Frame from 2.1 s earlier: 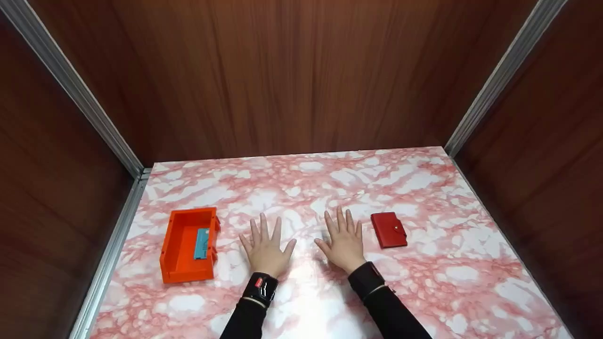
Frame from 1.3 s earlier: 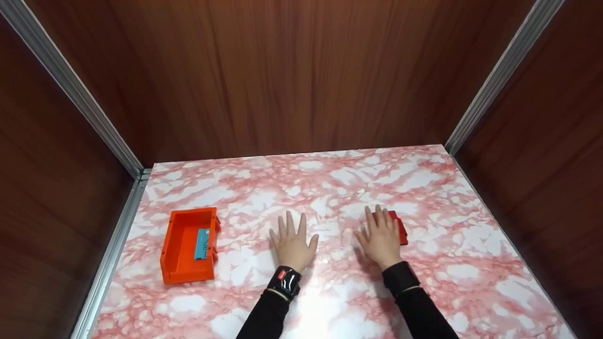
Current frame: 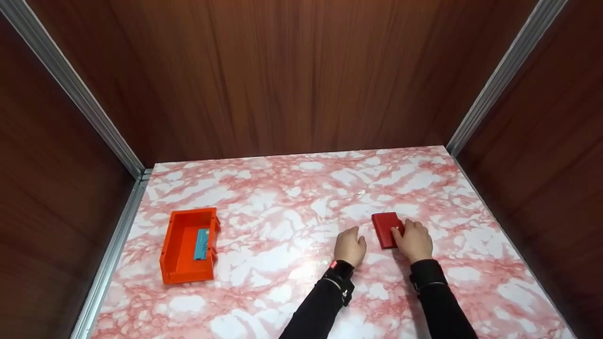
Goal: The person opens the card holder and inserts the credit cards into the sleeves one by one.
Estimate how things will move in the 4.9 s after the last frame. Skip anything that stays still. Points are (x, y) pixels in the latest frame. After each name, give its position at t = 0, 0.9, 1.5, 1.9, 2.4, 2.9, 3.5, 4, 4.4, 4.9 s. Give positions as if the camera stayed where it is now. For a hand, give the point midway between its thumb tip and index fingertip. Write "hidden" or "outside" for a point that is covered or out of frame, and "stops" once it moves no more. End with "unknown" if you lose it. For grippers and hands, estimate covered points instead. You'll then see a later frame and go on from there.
red card holder: (388, 230) (388, 229) (387, 230) (383, 231) (374, 232) (360, 230) (338, 230) (324, 232) (316, 234) (312, 236)
left hand: (364, 229) (377, 232) (384, 235) (380, 233) (368, 230) (354, 226) (331, 225) (317, 228) (309, 231) (306, 233)
right hand: (405, 222) (404, 226) (402, 228) (400, 230) (390, 231) (376, 227) (353, 226) (339, 229) (331, 232) (327, 234)

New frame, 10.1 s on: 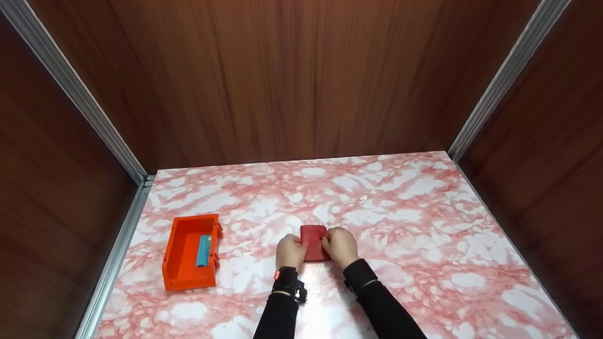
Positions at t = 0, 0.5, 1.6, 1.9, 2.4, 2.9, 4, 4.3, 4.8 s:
right hand: (332, 238) (332, 238) (335, 236) (338, 236) (344, 233) stops

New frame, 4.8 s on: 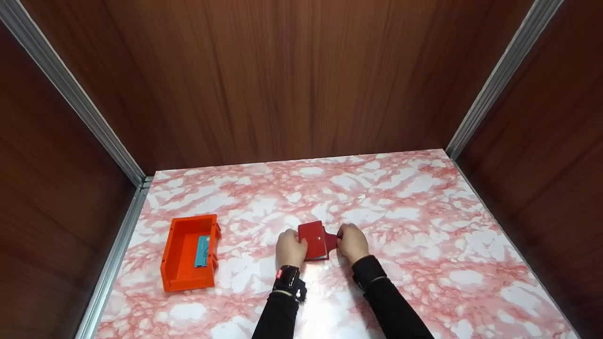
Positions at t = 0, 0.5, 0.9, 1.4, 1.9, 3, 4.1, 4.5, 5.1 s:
left hand: (307, 235) (323, 230) (328, 232) (327, 232) (323, 232) (309, 232) (283, 238) (279, 241) (278, 242)

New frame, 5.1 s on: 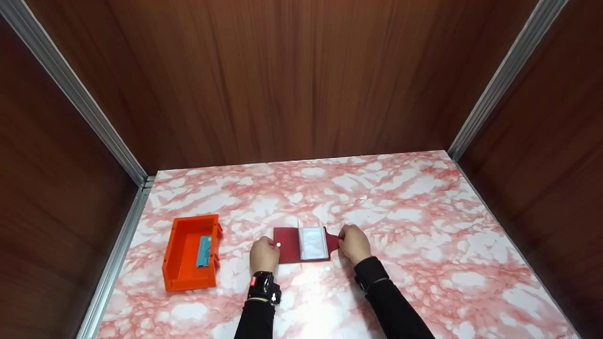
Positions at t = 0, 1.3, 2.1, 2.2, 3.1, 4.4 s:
right hand: (345, 237) (338, 231) (307, 238) (305, 239) (298, 250) (300, 252)

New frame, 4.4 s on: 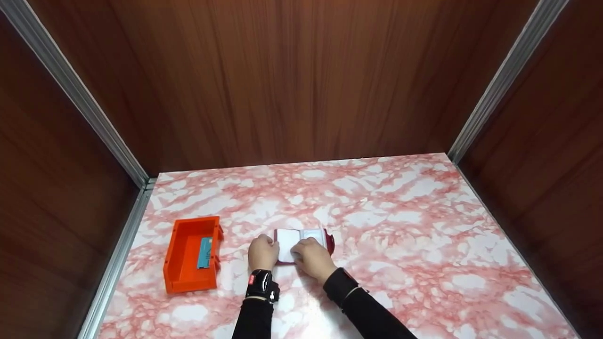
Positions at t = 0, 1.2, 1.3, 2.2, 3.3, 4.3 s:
right hand: (301, 254) (303, 247) (306, 242) (325, 231) (324, 232) (313, 239)

